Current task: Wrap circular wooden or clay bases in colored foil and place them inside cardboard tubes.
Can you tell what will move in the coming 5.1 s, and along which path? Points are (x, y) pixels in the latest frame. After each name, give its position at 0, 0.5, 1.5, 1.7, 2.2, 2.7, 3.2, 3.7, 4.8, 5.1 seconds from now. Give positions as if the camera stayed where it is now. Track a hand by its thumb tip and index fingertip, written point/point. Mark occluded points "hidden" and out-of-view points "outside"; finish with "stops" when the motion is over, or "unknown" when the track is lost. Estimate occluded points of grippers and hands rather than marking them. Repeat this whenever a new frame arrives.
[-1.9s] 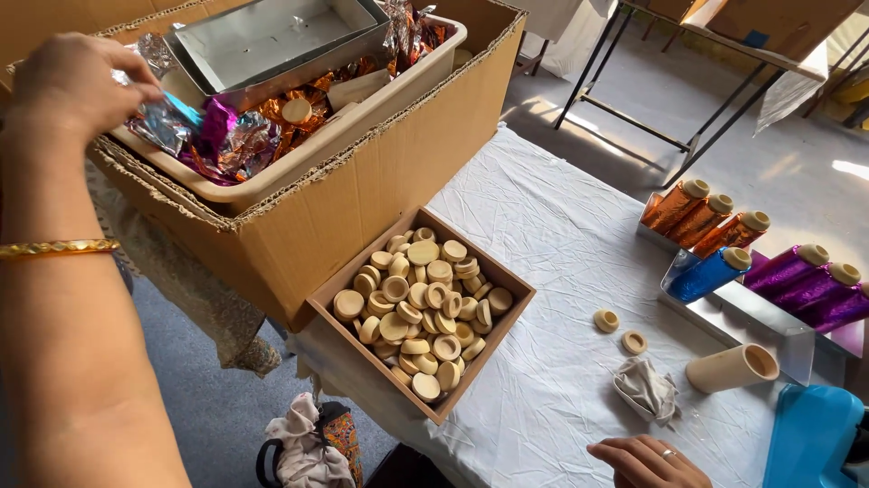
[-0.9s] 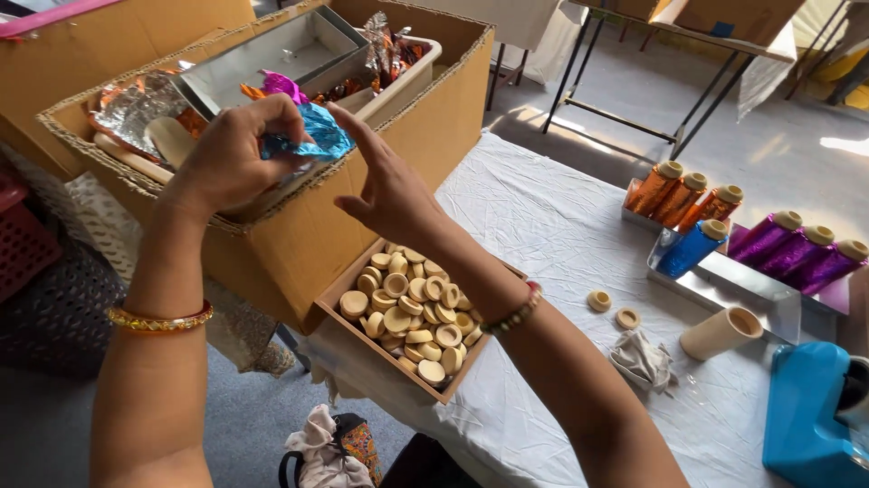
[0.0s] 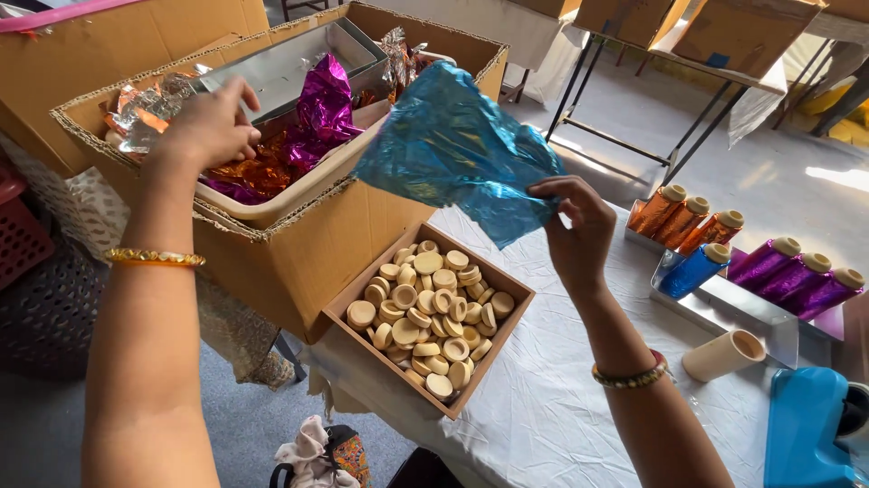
blue and silver foil sheet: (459, 152) (524, 249) (679, 401) (666, 454) (645, 477) (634, 476) (638, 461) (640, 445) (647, 473) (651, 470)
crumpled orange and silver foil sheet: (152, 111) (233, 143) hidden hidden hidden hidden hidden hidden hidden hidden
crumpled off-white rag: (645, 389) (645, 389) (645, 389) (645, 389) (645, 389) (645, 394) (593, 359) stops
left hand: (258, 138)/(255, 111) (197, 98)/(194, 108) (639, 396)/(691, 354) (647, 404)/(694, 384) (622, 401)/(681, 367) (599, 416)/(670, 378) (645, 398)/(657, 394) (642, 449)/(680, 417) (612, 471)/(692, 441) (615, 476)/(665, 431)
right hand: (531, 199)/(531, 190) (574, 254)/(576, 246) (723, 375)/(740, 348) (761, 385)/(777, 369) (710, 409)/(712, 397) (688, 412)/(689, 399) (683, 404)/(682, 400) outside (693, 394)/(740, 357) (666, 360)/(709, 337)

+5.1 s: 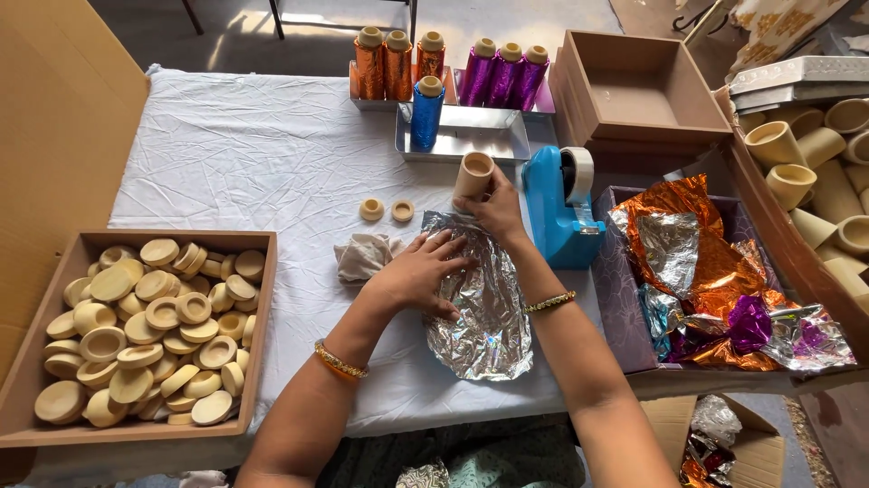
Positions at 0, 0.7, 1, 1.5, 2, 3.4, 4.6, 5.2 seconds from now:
blue and silver foil sheet: (478, 298) (464, 249) (454, 237) stops
beige cardboard tube: (472, 180) (479, 293) (477, 288) (483, 291) (489, 292) (487, 279) (481, 268) (484, 274)
left hand: (455, 323)/(475, 261) (440, 273)/(457, 236) (465, 299)/(476, 277) (469, 309)/(484, 282) (486, 323)/(486, 284) (476, 293)/(486, 269) (478, 277)/(490, 257) (490, 276)/(480, 257)
right hand: (455, 200)/(476, 160) (492, 318)/(475, 275) (482, 323)/(477, 275) (498, 326)/(501, 318) (503, 316)/(511, 310) (506, 297)/(515, 286) (503, 293)/(497, 255) (491, 297)/(501, 260)

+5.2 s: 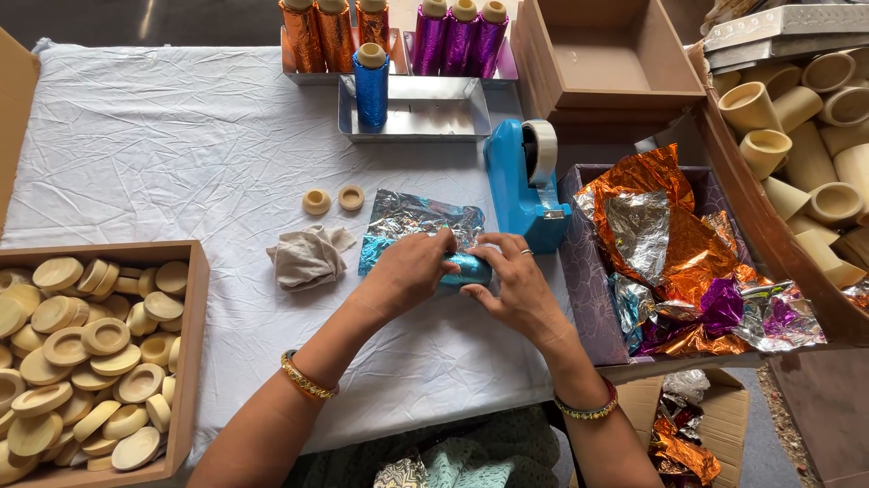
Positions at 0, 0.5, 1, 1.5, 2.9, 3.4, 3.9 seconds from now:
blue and silver foil sheet: (422, 233) (425, 237) (427, 238) (431, 245) (433, 260) (436, 267) (434, 271)
left hand: (460, 269)/(448, 249) (462, 260)/(448, 248) (463, 279)/(447, 245) (453, 275)/(446, 240) (443, 232)/(447, 234) (447, 291)/(447, 261) (444, 292)/(445, 264)
right hand: (461, 292)/(470, 251) (462, 293)/(469, 249) (469, 285)/(470, 248) (462, 279)/(472, 245) (462, 277)/(470, 246) (468, 286)/(470, 230) (484, 253)/(485, 257)

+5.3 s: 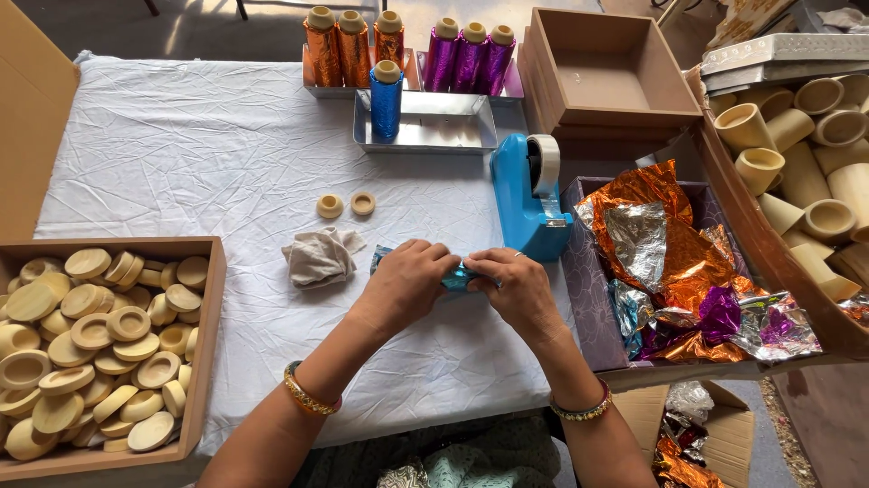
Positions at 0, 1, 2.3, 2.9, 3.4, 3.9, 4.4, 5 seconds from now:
right hand: (470, 281)/(464, 261) (468, 278)/(461, 251) (554, 219)/(556, 220) (553, 219)/(556, 221) (565, 224)/(568, 209) (559, 217)/(564, 218) (554, 216)/(560, 218) (549, 221)/(553, 222)

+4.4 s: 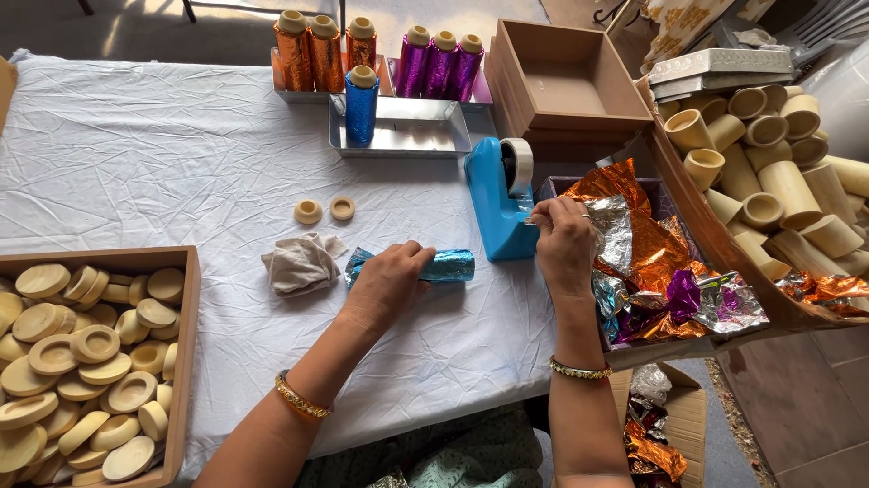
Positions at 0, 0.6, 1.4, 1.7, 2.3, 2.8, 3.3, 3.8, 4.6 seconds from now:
right hand: (530, 213)/(535, 215) (526, 217)/(530, 218) (525, 217)/(530, 218) (534, 209)/(538, 216) (540, 216)/(544, 221) (538, 241)/(542, 238) (537, 224)/(536, 223) (536, 227)/(535, 228) (534, 236)/(531, 237)

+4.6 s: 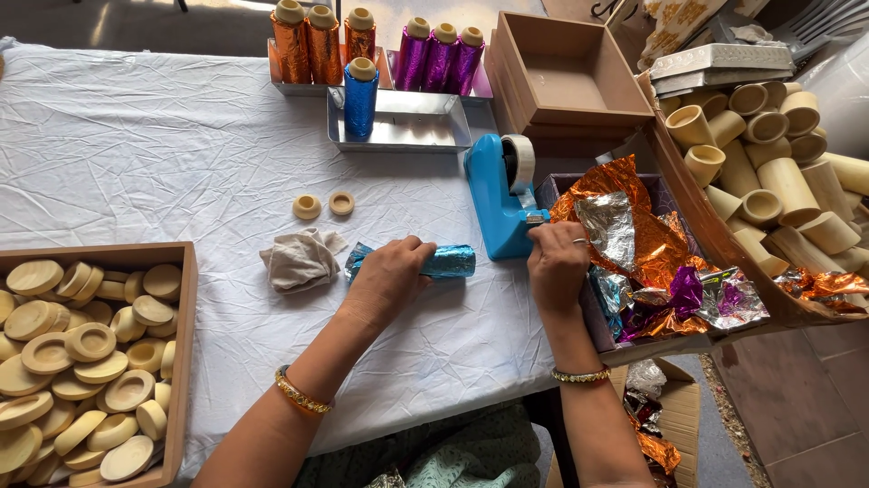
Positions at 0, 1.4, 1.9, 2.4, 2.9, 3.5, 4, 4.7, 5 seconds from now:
blue and silver foil sheet: (421, 262) (418, 265) (417, 267) (418, 266) (419, 268) (418, 264) (414, 262) (417, 189) (413, 211)
beige cardboard tube: (439, 262) (433, 265) (432, 267) (434, 267) (435, 268) (435, 265) (430, 264) (423, 205) (412, 224)
left hand: (430, 283)/(434, 248) (425, 286)/(427, 223) (425, 287)/(427, 232) (426, 286)/(429, 226) (425, 285)/(431, 232) (423, 283)/(428, 229) (424, 282)/(427, 225) (399, 218)/(341, 171) (423, 247)/(407, 209)
right hand: (535, 234)/(532, 234) (425, 254)/(430, 249) (427, 260)/(427, 250) (428, 243)/(433, 239) (428, 258)/(431, 250) (438, 281)/(427, 259) (442, 294)/(425, 271) (420, 245)/(428, 200) (414, 253)/(404, 216)

